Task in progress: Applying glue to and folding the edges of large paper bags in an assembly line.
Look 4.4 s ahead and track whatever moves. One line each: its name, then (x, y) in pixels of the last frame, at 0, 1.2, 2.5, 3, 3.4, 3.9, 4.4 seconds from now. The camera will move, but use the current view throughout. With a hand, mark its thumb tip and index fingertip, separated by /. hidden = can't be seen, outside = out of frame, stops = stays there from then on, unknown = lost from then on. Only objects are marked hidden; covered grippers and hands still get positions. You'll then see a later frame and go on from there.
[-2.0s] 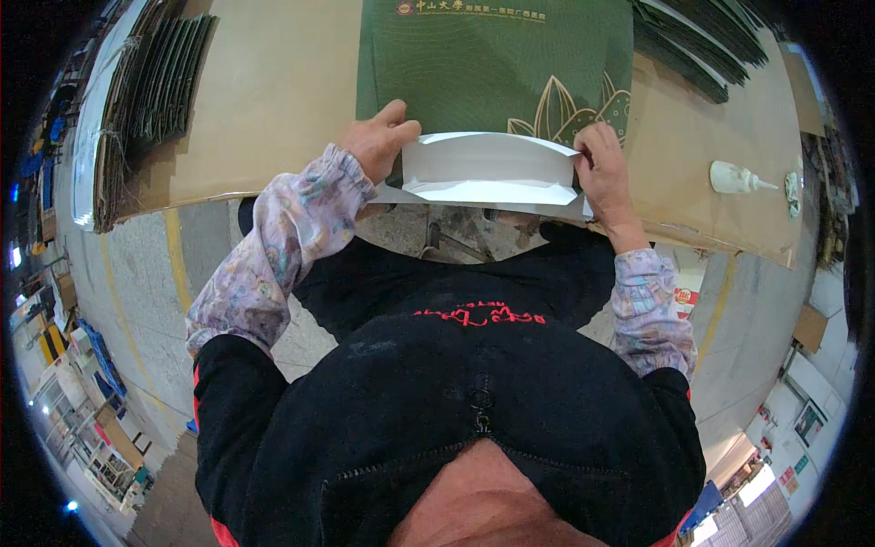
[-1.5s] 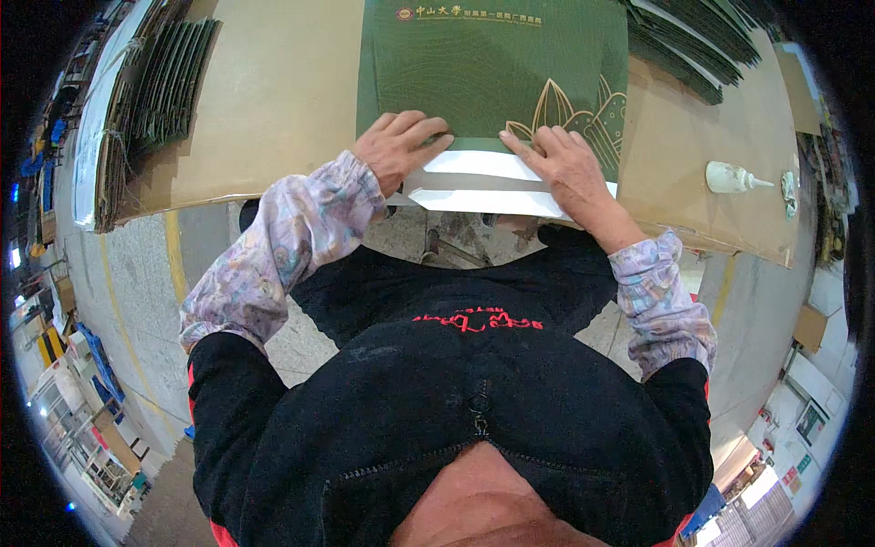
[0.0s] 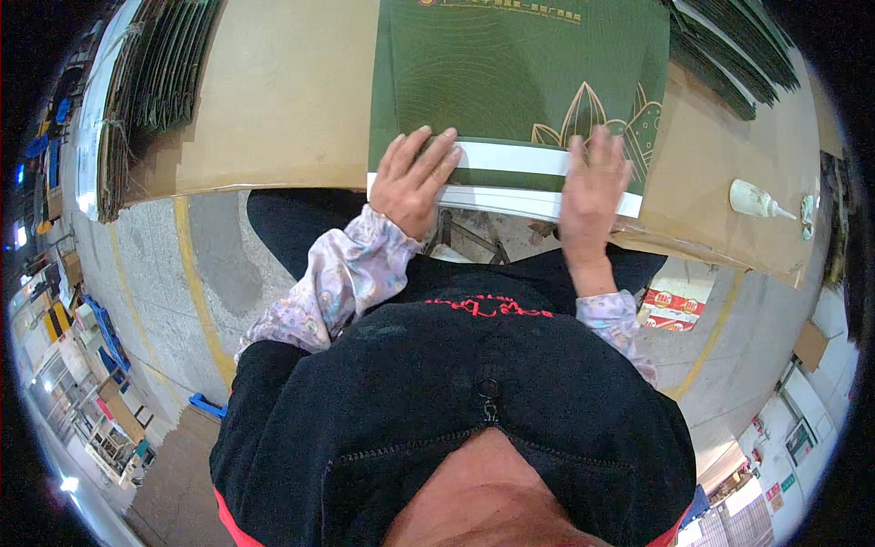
green paper bag with gold print: (517, 85) (518, 83) (512, 50) (494, 49) (496, 39) (511, 61) (520, 56)
white glue squeeze bottle: (753, 200) (753, 200) (753, 200) (753, 200) (759, 191) (755, 197) (722, 144)
left hand: (437, 182)/(457, 149) (432, 150)/(436, 126) (443, 132)/(429, 104) (428, 141)/(418, 108) (418, 142)/(410, 103) (435, 161)/(433, 110) (440, 151)/(419, 86)
right hand: (560, 176)/(580, 135) (598, 175)/(606, 147) (698, 179)/(700, 178) (707, 178)/(736, 205) (729, 169)/(748, 188) (734, 184)/(748, 186) (728, 176)/(724, 138)

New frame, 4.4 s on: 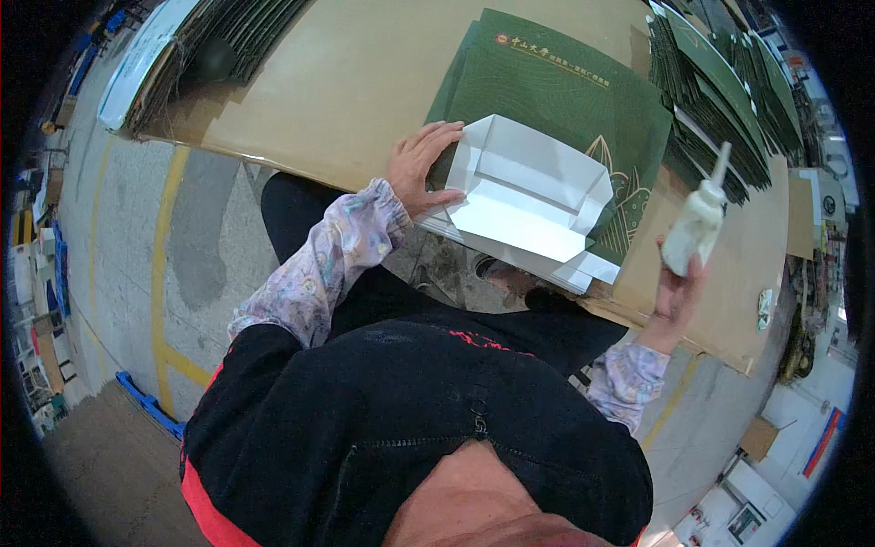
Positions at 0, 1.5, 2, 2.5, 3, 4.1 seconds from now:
green paper bag with gold print: (550, 134) (548, 116) (548, 115) (548, 114) (545, 113) (544, 139)
white glue squeeze bottle: (694, 226) (463, 158) (451, 149) (454, 146) (453, 144) (674, 249)
left hand: (460, 196)/(463, 135) (461, 174)/(463, 133) unknown
right hand: (696, 257)/(696, 229) (532, 198)/(570, 141) (526, 191)/(553, 132) (528, 190)/(557, 132) (530, 189)/(556, 131) (660, 271)/(703, 253)

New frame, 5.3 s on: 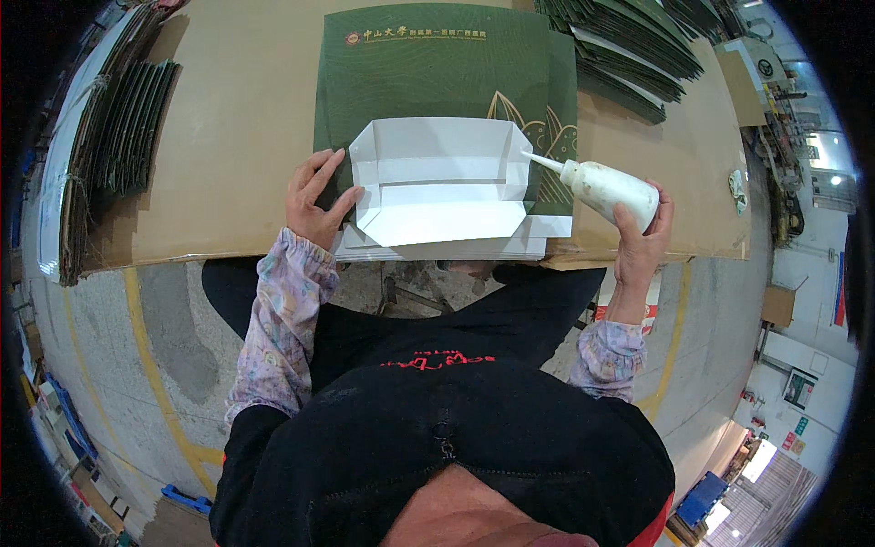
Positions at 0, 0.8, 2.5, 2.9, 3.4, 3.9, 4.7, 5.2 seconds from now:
white glue squeeze bottle: (610, 193) (652, 191) (469, 191) (451, 193) (448, 193) (440, 191) (430, 189) (439, 190)
left hand: (355, 194)/(341, 154) (353, 188)/(343, 147) (353, 214)/(361, 166) (353, 214)/(359, 168) unknown
right hand: (617, 205)/(648, 182) (668, 214)/(662, 180) (480, 204)/(508, 139) (459, 209)/(484, 136) (452, 210)/(475, 133) (444, 211)/(462, 131) (434, 210)/(448, 131) (440, 212)/(456, 133)

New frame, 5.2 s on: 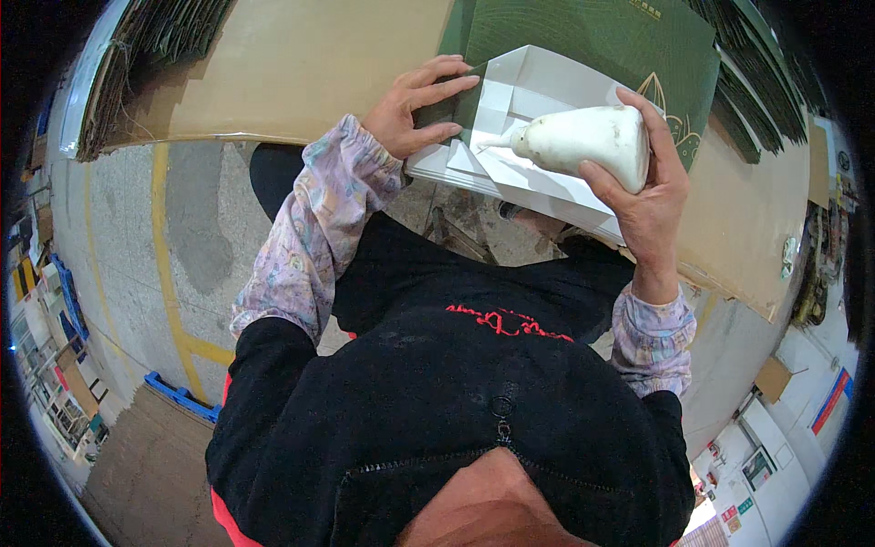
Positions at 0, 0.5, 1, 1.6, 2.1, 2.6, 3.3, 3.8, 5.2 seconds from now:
green paper bag with gold print: (577, 77) hidden hidden hidden (573, 92) (568, 100) (560, 102) (555, 98) (556, 89)
white glue squeeze bottle: (582, 142) (579, 140) (594, 168) (586, 153) (606, 182) (632, 201) (660, 220) (673, 227) (695, 230)
right hand: (576, 165)/(618, 94) (573, 164)/(613, 92) (586, 190)/(626, 118) (577, 173)/(618, 102) (595, 203)/(638, 135) (619, 221)/(663, 162) (651, 234)/(692, 187) (667, 240)/(706, 201) (701, 238)/(729, 219)

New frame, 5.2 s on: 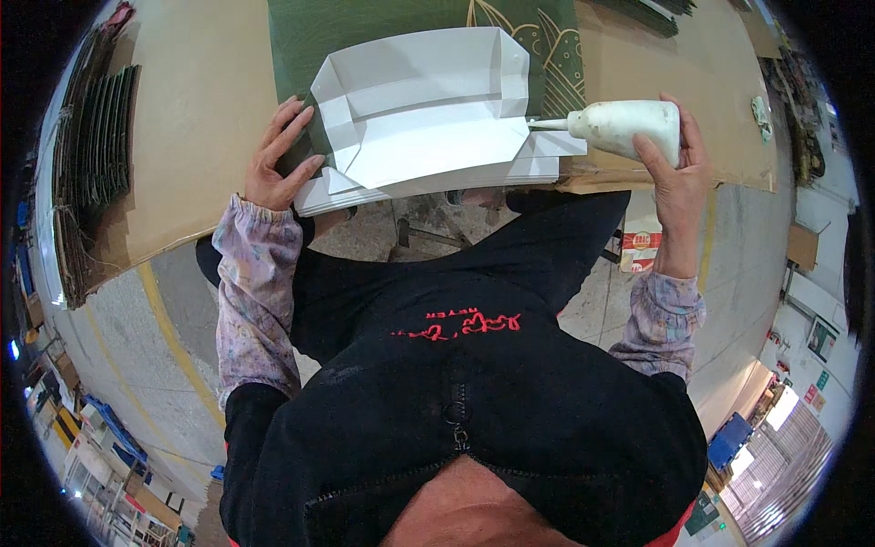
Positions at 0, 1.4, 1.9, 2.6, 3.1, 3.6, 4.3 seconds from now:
green paper bag with gold print: (413, 66) (401, 39) (402, 37) (405, 38) (408, 47) (407, 55) (410, 71)
white glue squeeze bottle: (625, 129) (713, 162) (737, 190) (660, 144) (676, 138) stops
left hand: (318, 161)/(311, 110) (309, 163)/(304, 115) (313, 172)/(307, 122) (319, 157)/(314, 120) (310, 143)/(292, 99) (312, 141)/(302, 104) (309, 175)/(329, 123)
right hand: (634, 135)/(659, 99) (720, 174)/(709, 156) (767, 189)/(753, 175) (644, 119)/(671, 92) (553, 85)/(551, 49) (537, 84)/(524, 65) (532, 156)/(513, 94)

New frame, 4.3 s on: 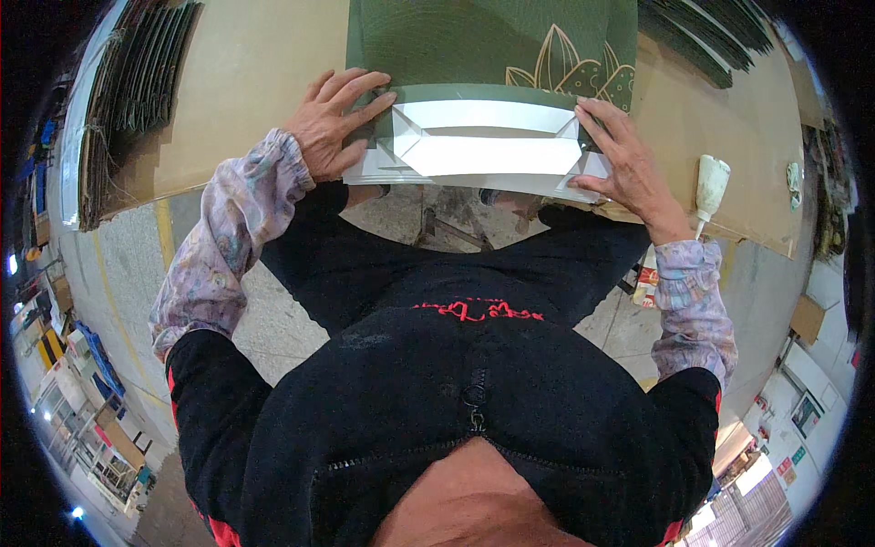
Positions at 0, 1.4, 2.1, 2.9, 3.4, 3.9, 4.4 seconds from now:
green paper bag with gold print: (485, 66) (495, 40) (502, 42) (503, 49) (492, 49) (488, 23) outside
left hand: (360, 145)/(393, 97) (411, 136)/(427, 102) (418, 117)/(415, 96) (434, 144)/(428, 101) (473, 140)/(503, 110) (425, 141)/(436, 106) (156, 120)/(184, 126)
right hand: (583, 176)/(579, 113) (570, 147)/(590, 105) (571, 120)/(591, 105) (552, 161)/(560, 121) (521, 119)/(580, 55) (572, 119)/(609, 95) (594, 29)/(614, 17)

